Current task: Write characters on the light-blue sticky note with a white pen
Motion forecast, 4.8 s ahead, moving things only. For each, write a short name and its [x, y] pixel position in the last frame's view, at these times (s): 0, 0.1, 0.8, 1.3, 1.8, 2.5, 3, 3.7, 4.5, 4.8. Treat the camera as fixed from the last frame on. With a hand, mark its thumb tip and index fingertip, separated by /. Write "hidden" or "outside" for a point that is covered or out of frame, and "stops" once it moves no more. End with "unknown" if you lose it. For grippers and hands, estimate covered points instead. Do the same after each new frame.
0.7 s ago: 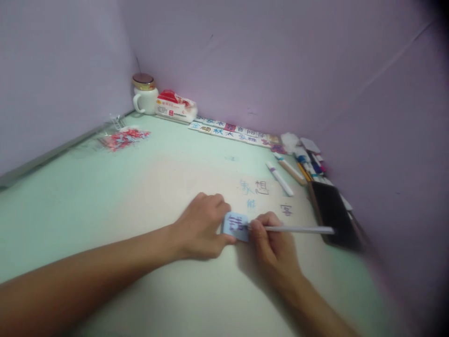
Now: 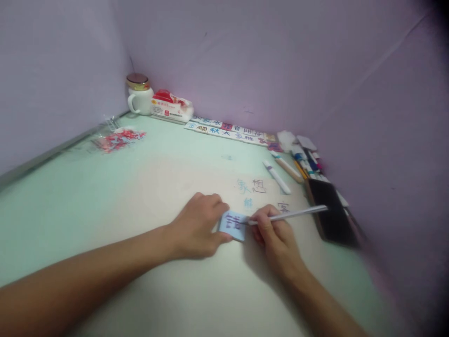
long white pen: [285, 215] [284, 215] [282, 216] [282, 214] [282, 214] [283, 213] [291, 222] [283, 221] [281, 227] [280, 228]
left hand: [231, 237]/[230, 216] [230, 235]/[229, 216] [231, 235]/[229, 217] [230, 236]/[230, 216] [230, 237]/[230, 216] [231, 236]/[230, 216] [233, 237]/[222, 216] [230, 235]/[226, 218] [233, 244]/[225, 220] [234, 245]/[224, 221]
right hand: [258, 213]/[255, 227] [258, 213]/[255, 227] [254, 213]/[254, 228] [254, 213]/[255, 227] [255, 213]/[257, 228] [256, 213]/[257, 227] [261, 213]/[258, 229] [254, 213]/[251, 226] [249, 217]/[249, 231] [248, 217]/[248, 231]

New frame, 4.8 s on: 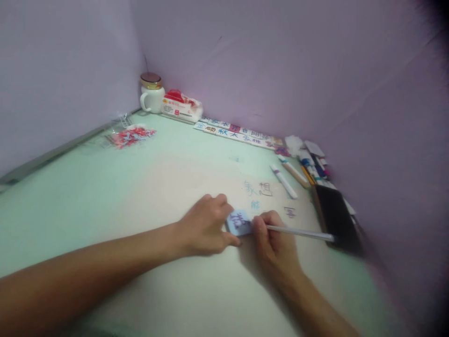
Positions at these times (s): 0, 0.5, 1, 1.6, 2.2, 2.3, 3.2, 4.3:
long white pen: [290, 230] [290, 232] [290, 232] [291, 236] [295, 232] [301, 235] [291, 237] [296, 238]

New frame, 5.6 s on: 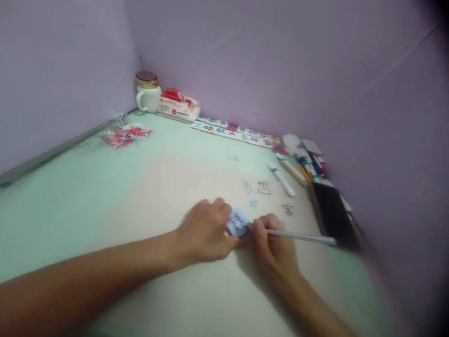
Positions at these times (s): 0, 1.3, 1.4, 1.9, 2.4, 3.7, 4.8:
long white pen: [291, 235] [294, 229] [293, 230] [291, 230] [291, 231] [294, 221] [291, 224]
left hand: [241, 240]/[225, 224] [234, 233]/[236, 215] stops
right hand: [257, 221]/[255, 234] [262, 221]/[258, 232] [260, 222]/[257, 232] [258, 224]/[255, 233] [257, 224]/[255, 235] [267, 216]/[264, 231] [258, 216]/[257, 228]

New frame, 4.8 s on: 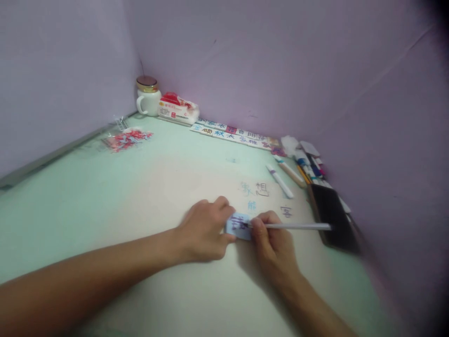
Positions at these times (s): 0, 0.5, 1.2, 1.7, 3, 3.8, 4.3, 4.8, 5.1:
light-blue sticky note pad: [239, 226] [238, 226] [238, 226] [238, 226] [235, 223] [229, 262] [225, 246] [225, 254] [225, 255]
long white pen: [288, 226] [284, 227] [283, 230] [283, 231] [292, 207] [300, 258] [284, 239] [285, 247] [283, 249]
left hand: [233, 236]/[234, 219] [232, 235]/[234, 217] [232, 236]/[233, 218] [232, 236]/[233, 218] [230, 234]/[232, 216] [219, 279]/[224, 253] [217, 257]/[227, 235] [222, 269]/[229, 241] [223, 269]/[230, 244]
right hand: [256, 218]/[254, 230] [253, 218]/[253, 231] [252, 218]/[252, 233] [252, 220]/[253, 235] [273, 197]/[265, 208] [276, 248]/[268, 261] [264, 230]/[262, 244] [259, 242]/[260, 256] [256, 245]/[256, 260]

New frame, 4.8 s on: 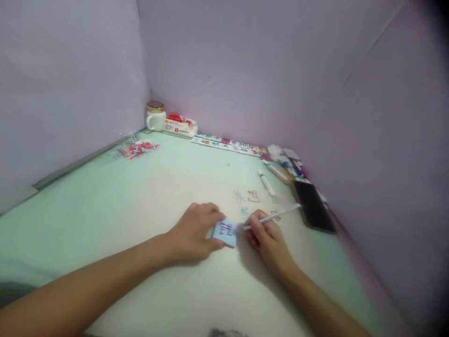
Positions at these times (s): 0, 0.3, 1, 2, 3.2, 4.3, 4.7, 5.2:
long white pen: [268, 218] [267, 220] [264, 220] [261, 220] [265, 222] [261, 219] [257, 215] [257, 213]
right hand: [249, 215]/[251, 230] [247, 218]/[248, 233] [243, 221]/[246, 235] [243, 221]/[246, 235] [244, 222]/[244, 236] [242, 222]/[245, 236] [240, 219]/[245, 231] [240, 219]/[245, 230]

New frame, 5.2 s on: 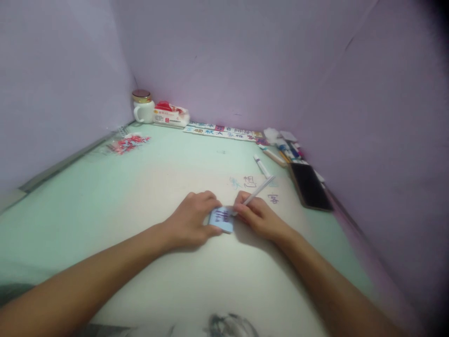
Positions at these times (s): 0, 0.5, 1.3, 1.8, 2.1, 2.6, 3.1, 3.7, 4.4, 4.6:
right hand: [235, 205]/[241, 215] [236, 203]/[243, 213] [236, 204]/[242, 214] [243, 198]/[246, 211] [240, 200]/[243, 214] [236, 205]/[242, 216] stops

